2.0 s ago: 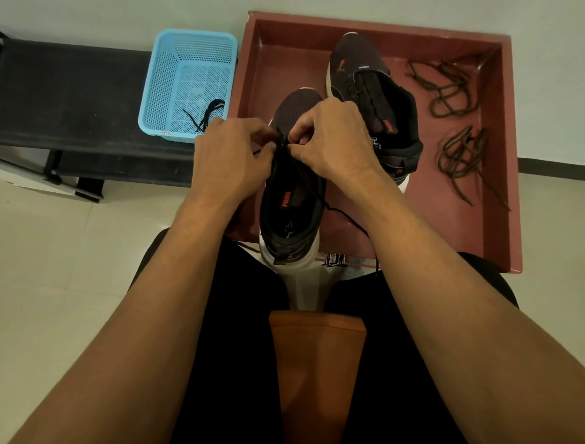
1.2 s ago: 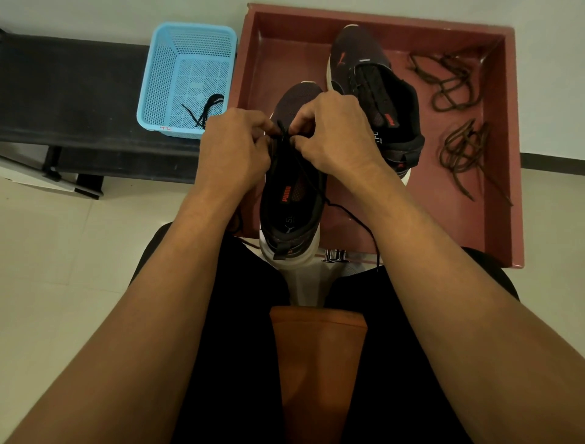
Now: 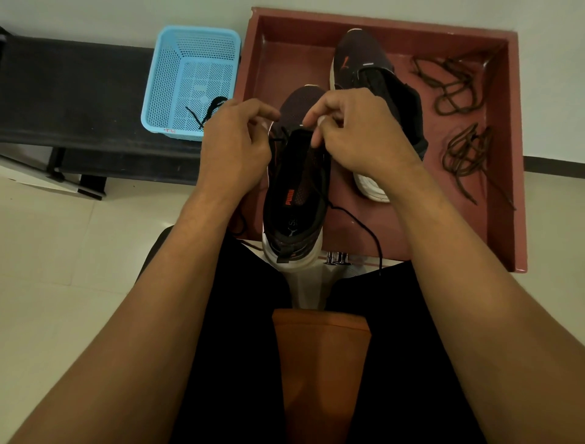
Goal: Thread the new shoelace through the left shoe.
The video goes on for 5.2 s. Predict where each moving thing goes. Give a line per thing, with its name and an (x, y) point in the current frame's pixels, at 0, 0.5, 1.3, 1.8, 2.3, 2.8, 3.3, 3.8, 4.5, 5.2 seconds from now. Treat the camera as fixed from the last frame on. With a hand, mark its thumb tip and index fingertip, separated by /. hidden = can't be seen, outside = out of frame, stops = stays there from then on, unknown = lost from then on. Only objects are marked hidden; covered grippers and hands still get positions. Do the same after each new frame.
black shoelace: (280, 140) (312, 184) (310, 110) (298, 97) (300, 102) (300, 106) (295, 108) (309, 113) (311, 137) (309, 142)
left hand: (258, 121)/(276, 112) (295, 142)/(298, 133) (296, 111)/(301, 120) (295, 94)/(300, 82) (289, 108)/(297, 96) (300, 114)/(294, 81) (308, 114)/(312, 97) (305, 109)/(304, 109) (305, 135)/(303, 132) (302, 136)/(301, 132)
right hand: (328, 118)/(305, 124) (295, 163)/(304, 167) (305, 115)/(310, 120) (303, 103)/(305, 112) (314, 101)/(313, 109) (323, 97)/(321, 108) (312, 95)/(312, 121) (315, 81)/(316, 119) (316, 146)/(316, 137) (318, 139)/(313, 145)

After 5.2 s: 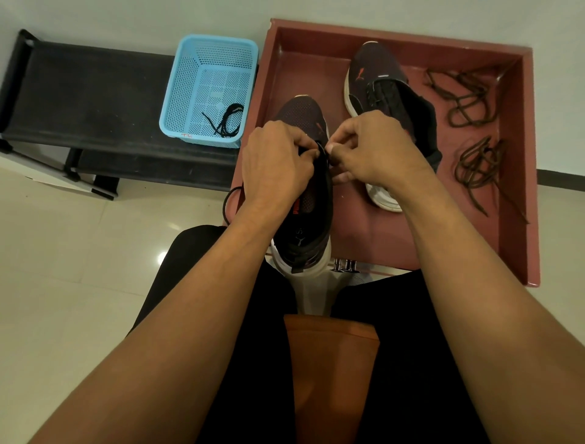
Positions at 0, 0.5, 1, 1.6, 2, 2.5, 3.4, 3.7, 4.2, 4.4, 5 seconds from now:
black shoelace: (324, 151) (322, 149) (332, 158) (330, 165) (327, 160) (332, 176) (335, 173) (332, 173) (333, 182) (332, 177) (354, 181)
left hand: (317, 145)/(316, 140) (319, 148)/(315, 141) (318, 147)/(313, 138) (316, 148)/(311, 140) (317, 148)/(312, 139) (316, 148)/(311, 139) (318, 148)/(312, 140) (317, 154)/(287, 123) (314, 155)/(282, 120) (314, 160)/(280, 122) (307, 156)/(282, 121)
right hand: (333, 148)/(327, 154) (327, 146)/(326, 152) (356, 161)/(358, 164) (345, 177)/(351, 172) (331, 158)/(335, 157) (351, 191)/(351, 186) (328, 151)/(328, 153) (343, 174)/(343, 171) (333, 166)/(337, 169) (340, 188)/(345, 182) (333, 147)/(337, 156)

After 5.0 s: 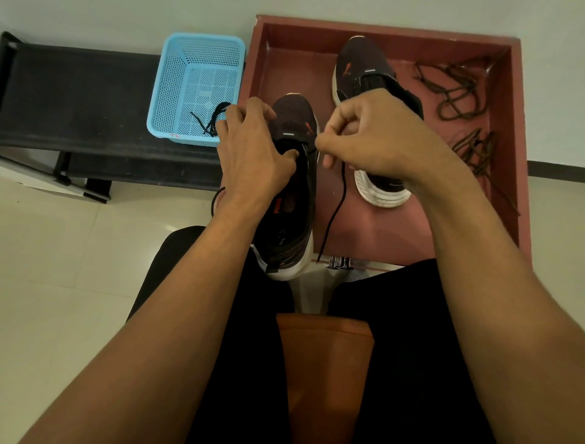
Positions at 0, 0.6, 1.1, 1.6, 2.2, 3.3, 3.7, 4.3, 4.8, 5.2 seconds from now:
dark Puma sneaker with white sole: (293, 190) (293, 184) (293, 184) (293, 184) (293, 184) (282, 186) (282, 184) (288, 179) (294, 179) (294, 180)
black shoelace: (343, 177) (332, 121) (321, 94) (287, 134) (274, 133) (277, 148) (274, 151) (282, 144) (279, 144) (274, 149)
left hand: (296, 153)/(270, 118) (327, 126)/(325, 130) (254, 75)/(267, 124) (268, 122)/(270, 113) (260, 86)/(280, 122) (279, 165)/(264, 155) (265, 159)/(269, 148) (277, 146)/(277, 149) (273, 150)/(276, 143) (256, 151)/(258, 152)
right hand: (320, 143)/(325, 152) (339, 81)/(336, 83) (356, 90)/(351, 88) (282, 142)/(271, 111) (279, 133)/(284, 130) (291, 150)/(279, 139) (282, 156)/(276, 145) (285, 151)/(291, 140) (289, 157)/(293, 143) (290, 156)/(291, 142)

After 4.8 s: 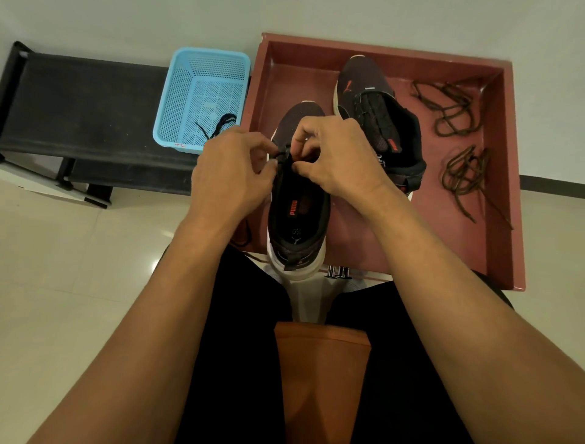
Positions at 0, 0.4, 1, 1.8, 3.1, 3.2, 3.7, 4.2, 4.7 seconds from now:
left hand: (277, 162)/(280, 155) (260, 162)/(262, 163) (276, 158)/(276, 163) (258, 163)/(257, 157) (277, 161)/(277, 154) (268, 160)/(266, 158) (258, 169)/(254, 170) (268, 163)/(266, 163) (277, 157)/(276, 165)
right hand: (292, 169)/(295, 156) (292, 168)/(294, 155) (293, 168)/(295, 154) (292, 166)/(295, 153) (293, 167)/(295, 152) (292, 166)/(295, 152) (306, 164)/(297, 149) (308, 161)/(304, 143) (314, 156)/(309, 143)

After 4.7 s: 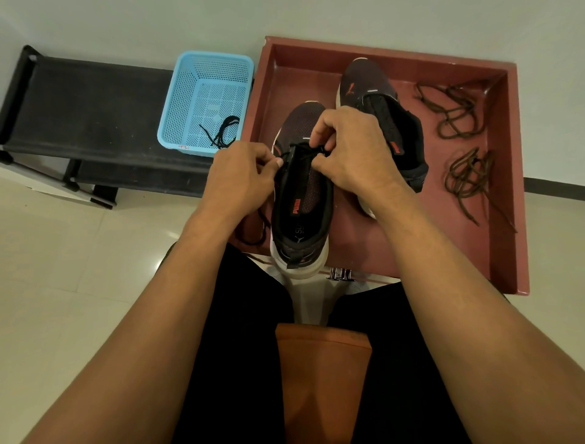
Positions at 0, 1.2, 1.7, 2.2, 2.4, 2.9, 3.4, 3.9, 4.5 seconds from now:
black shoelace: (289, 154) (273, 133) (294, 128) (298, 133) (305, 132) (319, 159) (316, 160) (309, 160) (317, 163)
left hand: (279, 159)/(278, 167) (244, 127)/(250, 122) (295, 130)/(298, 123) (302, 131)/(303, 125) (304, 131)/(305, 127) (312, 160)/(313, 154) (312, 155)/(311, 152) (306, 158)/(307, 152) (308, 165)/(302, 151)
right hand: (316, 158)/(311, 145) (307, 117)/(313, 126) (302, 120)/(313, 134) (302, 115)/(316, 145) (306, 114)/(314, 143) (322, 167)/(327, 164) (321, 162)/(319, 160) (316, 161)/(314, 166) (327, 167)/(327, 178)

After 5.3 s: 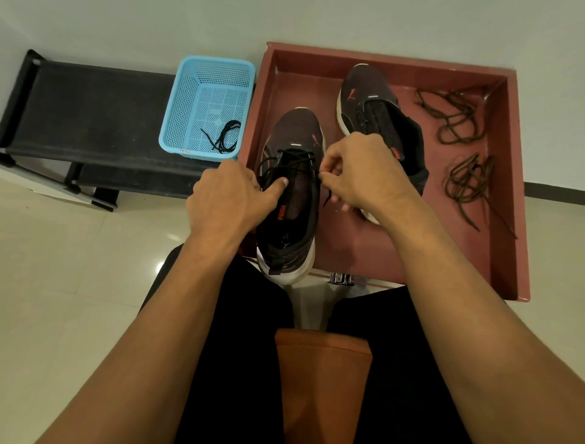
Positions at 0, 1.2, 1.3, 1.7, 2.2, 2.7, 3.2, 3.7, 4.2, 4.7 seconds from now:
dark Puma sneaker with white sole: (291, 197) (291, 194) (292, 191) (304, 184) (312, 186) (312, 186) (312, 186) (312, 186) (308, 185) (307, 193)
black shoelace: (306, 160) (309, 162) (309, 159) (315, 149) (329, 143) (314, 148) (314, 142) (311, 141) (297, 152) (293, 159)
left hand: (287, 175)/(254, 198) (281, 165)/(257, 192) (284, 164)/(258, 191) (305, 152)/(271, 190) (317, 141)/(301, 182) (292, 146)/(295, 158) (304, 138)/(294, 159) (302, 162)/(285, 167) (284, 171)/(285, 167) (288, 169)/(287, 161)
right hand: (327, 171)/(324, 180) (329, 213)/(331, 212) (325, 205)/(331, 209) (325, 168)/(327, 161) (344, 120)/(348, 109) (305, 162)/(297, 134) (308, 145)/(300, 136) (325, 137)/(322, 138) (302, 157)/(304, 157) (290, 159)/(297, 162)

